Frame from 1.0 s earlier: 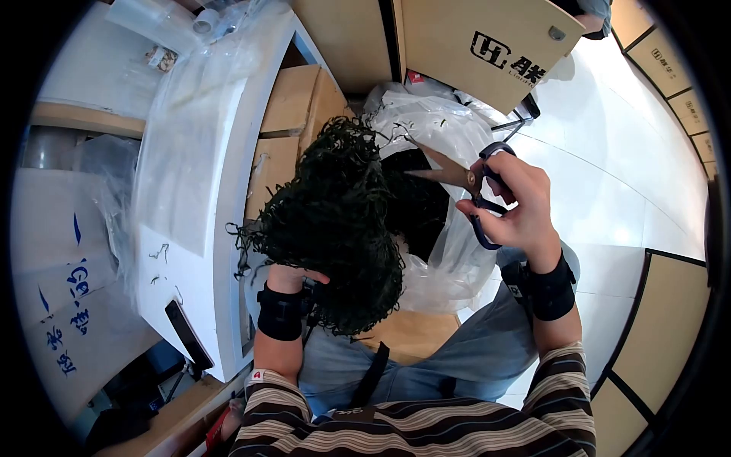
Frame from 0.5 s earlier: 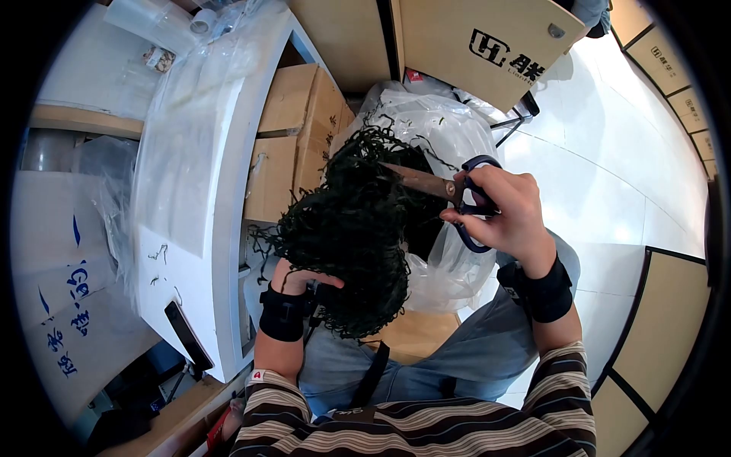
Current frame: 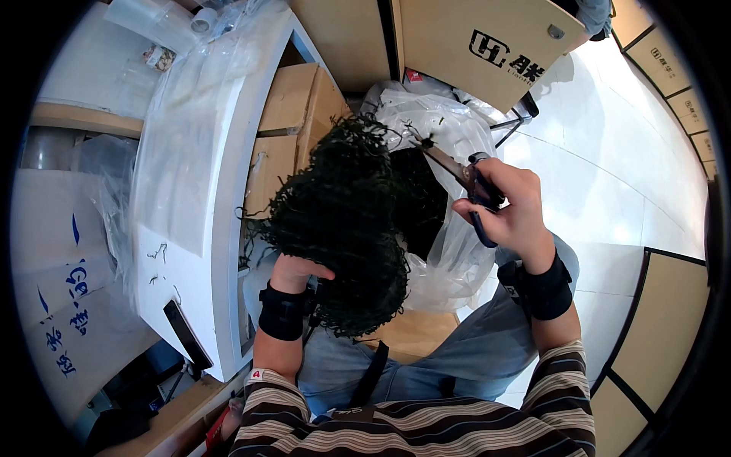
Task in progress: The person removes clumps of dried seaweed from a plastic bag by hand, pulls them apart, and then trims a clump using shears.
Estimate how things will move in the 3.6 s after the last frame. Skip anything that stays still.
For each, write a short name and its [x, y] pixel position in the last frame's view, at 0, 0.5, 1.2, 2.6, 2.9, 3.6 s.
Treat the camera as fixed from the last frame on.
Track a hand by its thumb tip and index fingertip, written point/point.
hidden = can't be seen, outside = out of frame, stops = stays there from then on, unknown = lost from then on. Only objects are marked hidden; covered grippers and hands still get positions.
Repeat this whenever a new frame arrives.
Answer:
dark dried seaweed clump: [340, 223] [338, 218] [365, 234] [373, 235] [381, 233] [402, 226]
blue-handled shears: [467, 181] [447, 190] [447, 188] [456, 196] [476, 187] [484, 151]
left hand: [348, 274]/[349, 215] [328, 265]/[340, 193] [343, 268]/[386, 205] [360, 275]/[386, 220] unknown
right hand: [454, 206]/[481, 178] [444, 218]/[468, 182] [441, 219]/[465, 179] [444, 228]/[475, 194] [454, 211]/[479, 187] [470, 158]/[465, 167]

